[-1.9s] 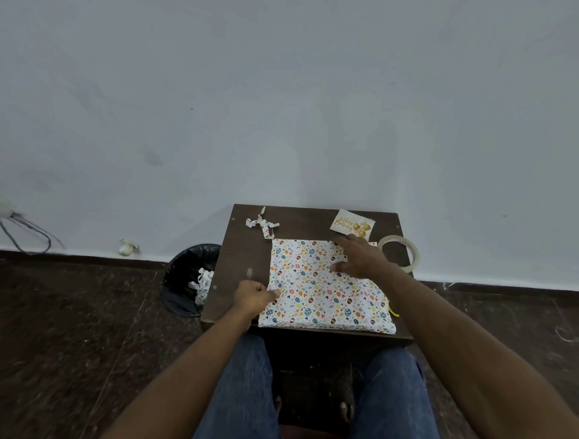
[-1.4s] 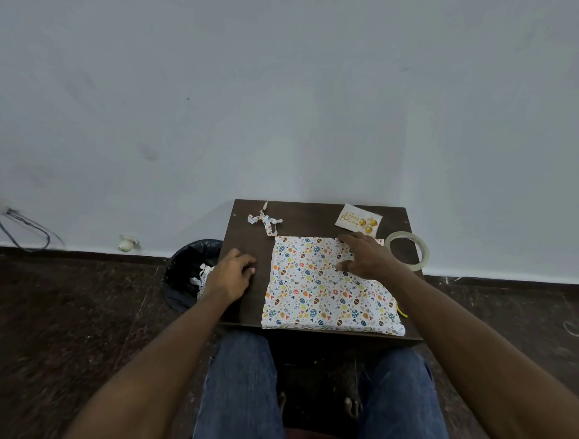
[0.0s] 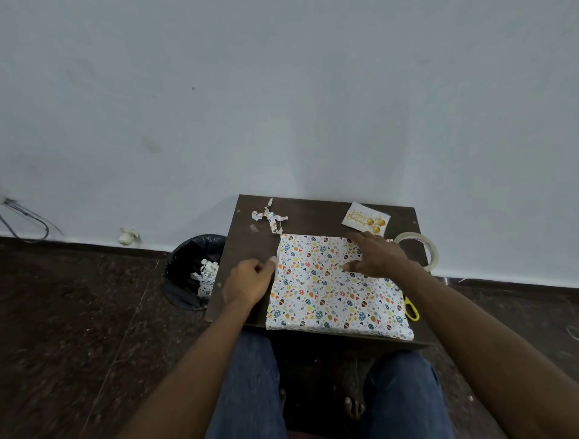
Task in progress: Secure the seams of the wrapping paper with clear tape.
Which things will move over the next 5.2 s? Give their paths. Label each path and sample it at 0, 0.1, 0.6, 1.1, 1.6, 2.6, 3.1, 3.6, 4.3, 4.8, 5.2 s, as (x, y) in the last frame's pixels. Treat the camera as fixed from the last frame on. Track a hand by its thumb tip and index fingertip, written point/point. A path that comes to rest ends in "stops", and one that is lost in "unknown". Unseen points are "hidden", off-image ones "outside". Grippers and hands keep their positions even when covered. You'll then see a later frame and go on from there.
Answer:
gift wrapped in colorful patterned paper: (337, 285) (336, 286) (322, 289) (315, 295) (317, 292) (314, 292) (318, 299) stops
yellow-handled scissors: (410, 307) (410, 307) (404, 311) (398, 314) (393, 318) (401, 304) (405, 297) stops
left hand: (274, 257)/(266, 278) (286, 272)/(269, 294) (269, 275)/(261, 278) (259, 242)/(248, 230) (293, 275)/(259, 254) (299, 295)/(270, 267) (297, 284)/(286, 256) (293, 252)/(286, 233) (292, 247)/(285, 243) (288, 252)/(286, 247) (287, 254)/(282, 248)
right hand: (341, 266)/(347, 231) (341, 266)/(348, 232) (336, 269)/(352, 241) (326, 279)/(357, 260) (384, 324)/(381, 288) (359, 285)/(356, 268) (355, 291)/(352, 270) (323, 272)/(325, 246) stops

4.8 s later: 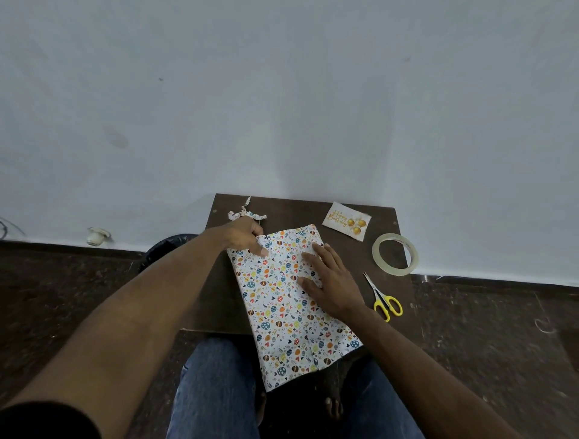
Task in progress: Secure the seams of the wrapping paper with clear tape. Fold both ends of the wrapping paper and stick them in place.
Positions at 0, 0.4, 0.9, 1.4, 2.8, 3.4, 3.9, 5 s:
left hand: (266, 255)/(264, 249) (265, 257)/(259, 251) (267, 259)/(264, 225) (299, 342)/(293, 292) (315, 334)/(310, 300) (312, 330)/(309, 300) stops
right hand: (301, 275)/(304, 249) (300, 276)/(304, 250) (308, 292)/(308, 266) (329, 325)/(323, 293) (348, 316)/(364, 325) (354, 322)/(358, 327) (354, 315)/(355, 321) (349, 311)/(354, 316)

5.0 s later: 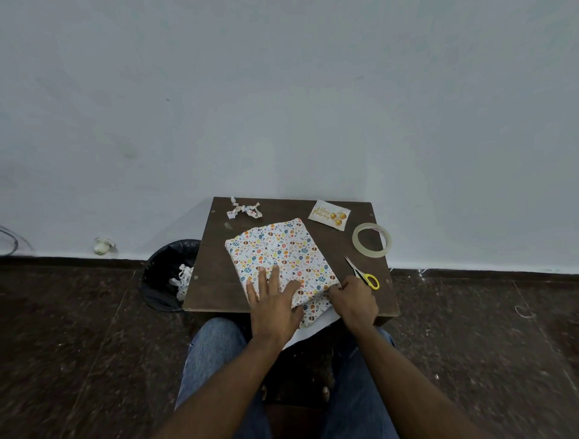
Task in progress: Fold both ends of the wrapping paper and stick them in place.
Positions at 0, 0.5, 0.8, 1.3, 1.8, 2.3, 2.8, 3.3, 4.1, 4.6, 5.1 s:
left hand: (302, 303)/(298, 278) (302, 303)/(298, 278) (302, 303)/(298, 278) (302, 302)/(298, 278) (302, 303)/(298, 277) (300, 303)/(299, 278) (269, 310)/(250, 280) (259, 321)/(240, 286) (249, 324)/(242, 312) (251, 324)/(250, 337) (254, 329)/(259, 326)
right hand: (333, 286)/(338, 291) (338, 289)/(339, 293) (333, 287)/(336, 295) (336, 293)/(333, 302) (339, 297)/(331, 293) (332, 288)/(333, 280) (332, 291)/(328, 286) (329, 295)/(327, 291) (326, 302)/(327, 297) stops

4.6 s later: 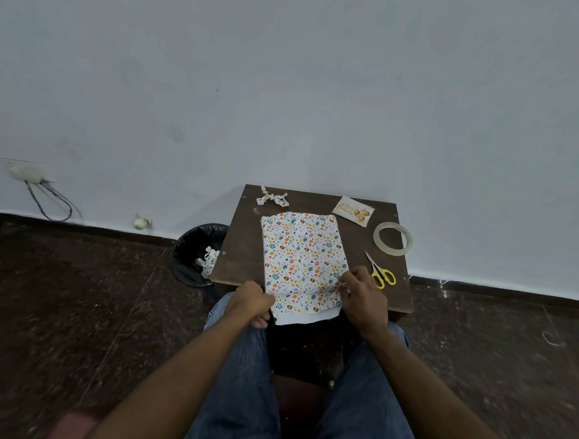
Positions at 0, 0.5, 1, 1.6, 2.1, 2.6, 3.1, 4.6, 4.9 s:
left hand: (269, 300)/(267, 311) (271, 305)/(276, 303) (273, 307)/(273, 301) (276, 303)/(271, 303) (276, 297)/(269, 298) (279, 290)/(274, 294) (276, 285)/(277, 288) (281, 282)/(276, 269) (290, 300)/(293, 265)
right hand: (340, 288)/(342, 284) (342, 291)/(342, 285) (341, 290)/(343, 285) (343, 288)/(345, 288) (342, 296)/(340, 292) (342, 292)/(344, 291) (342, 278)/(348, 286) (325, 310)/(315, 283) (323, 303)/(315, 284)

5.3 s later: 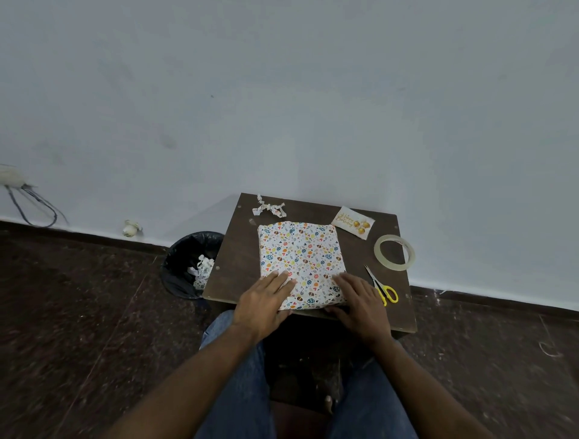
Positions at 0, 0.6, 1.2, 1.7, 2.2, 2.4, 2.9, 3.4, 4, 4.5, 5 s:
roll of clear tape: (394, 253) (394, 253) (394, 253) (394, 253) (394, 253) (394, 253) (394, 253) (394, 253) (394, 253) (393, 253) (363, 260)
left hand: (287, 325)/(291, 289) (292, 307)/(292, 283) (293, 302)/(292, 282) (289, 294)/(289, 291) (277, 290)/(266, 268) (277, 289)/(267, 268) (276, 289)/(268, 269) (300, 311)/(309, 291) (312, 331)/(325, 301) (310, 329)/(325, 301) (318, 306)/(325, 293)
right hand: (327, 305)/(335, 277) (332, 308)/(334, 284) (335, 298)/(333, 287) (331, 291)/(333, 289) (334, 291)/(338, 273) (347, 289)/(344, 275) (339, 290)/(343, 274) (341, 291)/(343, 274) (353, 268)/(352, 264) (383, 263)/(385, 259) (354, 280)/(356, 278)

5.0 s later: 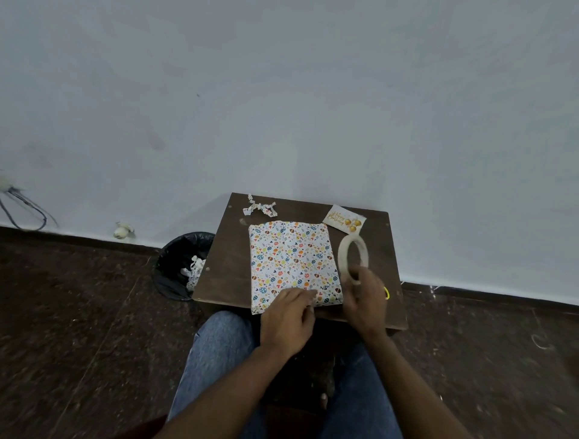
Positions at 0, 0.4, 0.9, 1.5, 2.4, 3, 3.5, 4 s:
roll of clear tape: (353, 259) (317, 282) (312, 281) (312, 278) (314, 283) (311, 297) stops
left hand: (309, 306)/(316, 293) (308, 267)/(319, 280) (308, 285)/(322, 282) (300, 269)/(314, 273) (312, 265)/(314, 281) (306, 278)/(311, 298) (304, 282)/(314, 297) (302, 285)/(317, 298)
right hand: (345, 280)/(346, 277) (310, 302)/(307, 291) (310, 297)/(306, 290) (309, 300)/(305, 290) (331, 269)/(328, 261) (320, 273)/(317, 288) stops

